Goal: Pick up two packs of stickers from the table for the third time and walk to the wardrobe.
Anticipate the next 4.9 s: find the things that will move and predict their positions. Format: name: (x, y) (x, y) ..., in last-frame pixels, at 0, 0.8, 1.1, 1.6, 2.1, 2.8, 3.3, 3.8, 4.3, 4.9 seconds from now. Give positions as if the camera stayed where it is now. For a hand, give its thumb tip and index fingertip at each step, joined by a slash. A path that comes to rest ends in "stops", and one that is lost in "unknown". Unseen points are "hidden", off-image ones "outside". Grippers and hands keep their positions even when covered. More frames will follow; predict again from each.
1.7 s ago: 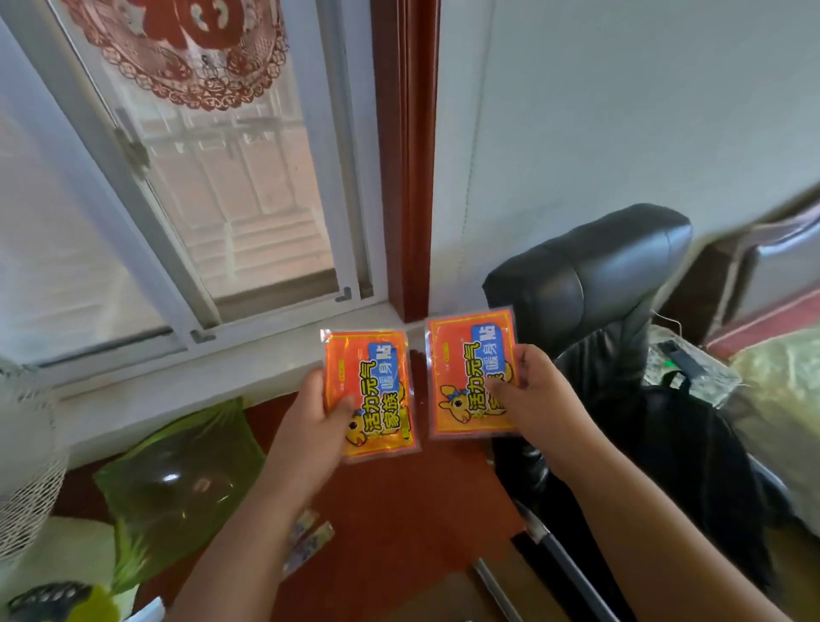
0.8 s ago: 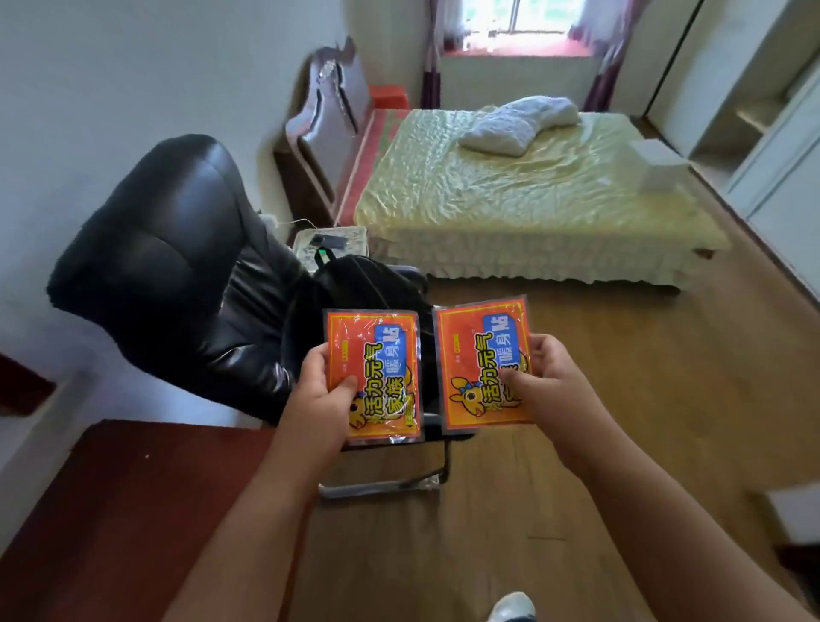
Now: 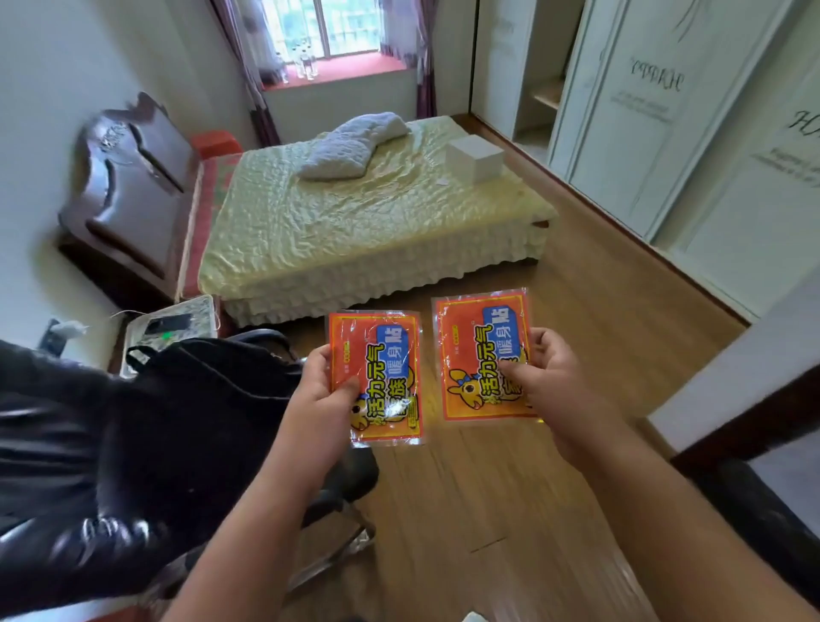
orange sticker pack: (375, 377) (497, 249) (510, 228) (587, 177) (614, 141) (586, 110) (597, 94) (633, 79) (637, 72) (630, 56)
orange sticker pack: (484, 357) (581, 274) (591, 257) (668, 189) (684, 150) (640, 121) (652, 106) (689, 80) (691, 76) (676, 58)
left hand: (357, 373)/(358, 343) (485, 245)/(494, 224) (499, 224)/(509, 206) (574, 174)/(586, 155) (602, 139)/(611, 124) (575, 110)/(584, 95) (589, 93)/(598, 81) (624, 78)/(631, 68) (630, 70)/(636, 62) (622, 56)/(628, 47)
right hand: (500, 364)/(505, 342) (594, 279)/(606, 264) (599, 258)/(617, 248) (676, 190)/(691, 180) (696, 150)/(705, 139) (647, 120)/(656, 113) (661, 103)/(668, 101) (699, 78)/(705, 72) (698, 74)/(704, 69) (683, 57)/(688, 51)

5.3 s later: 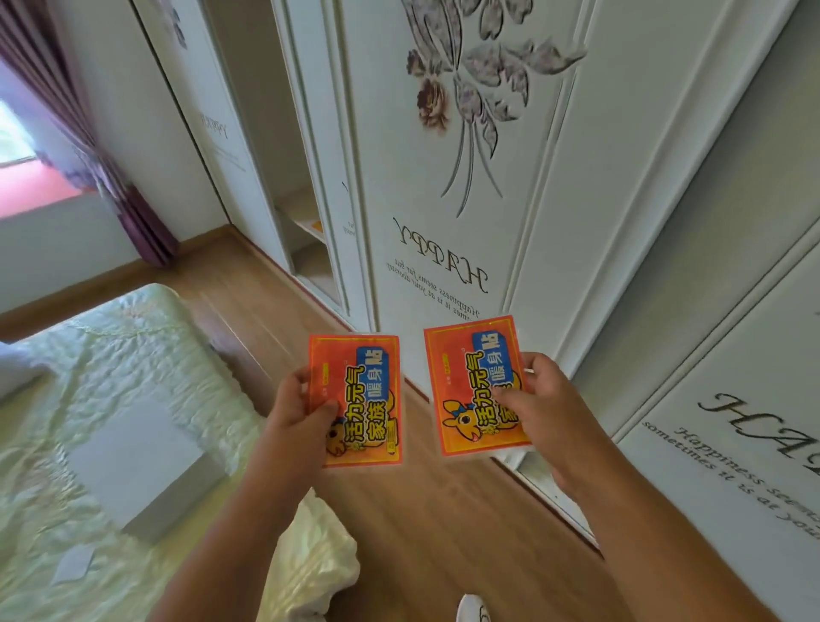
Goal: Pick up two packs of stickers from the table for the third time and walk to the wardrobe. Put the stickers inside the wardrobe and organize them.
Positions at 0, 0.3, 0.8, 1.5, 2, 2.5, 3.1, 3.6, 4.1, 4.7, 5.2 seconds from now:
orange sticker pack: (355, 400) (372, 352) (334, 285) (194, 224) (137, 213) (173, 177) (173, 148) (145, 131) (122, 134) (140, 109) (186, 99)
orange sticker pack: (478, 386) (470, 319) (427, 262) (276, 203) (204, 183) (226, 156) (234, 140) (211, 131) (179, 130) (186, 104) (224, 107)
left hand: (330, 402)/(333, 371) (350, 355)/(353, 328) (319, 287)/(317, 268) (180, 230)/(176, 213) (124, 218)/(115, 204) (163, 180)/(155, 169) (165, 151)/(160, 141) (137, 133)/(134, 124) (112, 135)/(108, 126) (132, 110)/(128, 101) (182, 99)/(183, 91)
right hand: (492, 386)/(497, 367) (485, 318)/(485, 301) (438, 260)/(439, 246) (286, 200)/(282, 187) (212, 179)/(207, 170) (232, 150)/(228, 145) (240, 138)/(237, 132) (217, 129)/(216, 124) (185, 127)/(184, 123) (191, 104)/(191, 98) (225, 107)/(229, 104)

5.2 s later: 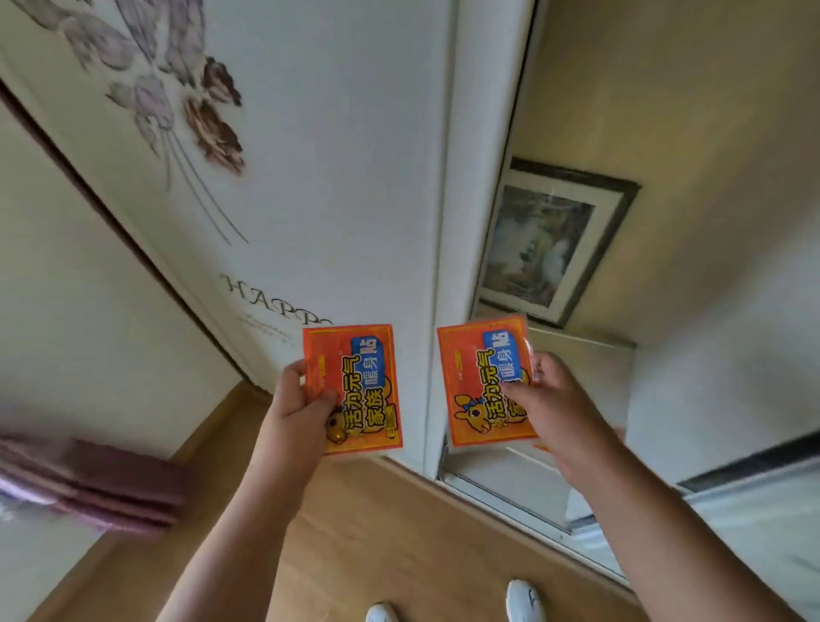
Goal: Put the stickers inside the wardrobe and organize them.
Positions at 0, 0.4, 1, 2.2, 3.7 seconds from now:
orange sticker pack: (352, 389) (463, 403) (581, 385) (607, 350) (541, 404)
orange sticker pack: (487, 381) (591, 437) (693, 414) (681, 377) hidden
left hand: (330, 389)/(333, 365) (439, 396)/(449, 374) (556, 380)/(568, 357) (586, 335)/(593, 320) (525, 404)/(520, 371)
right hand: (497, 385)/(502, 369) (602, 447)/(612, 428) (705, 425)/(713, 408) (684, 360)/(690, 362) (560, 425)/(574, 400)

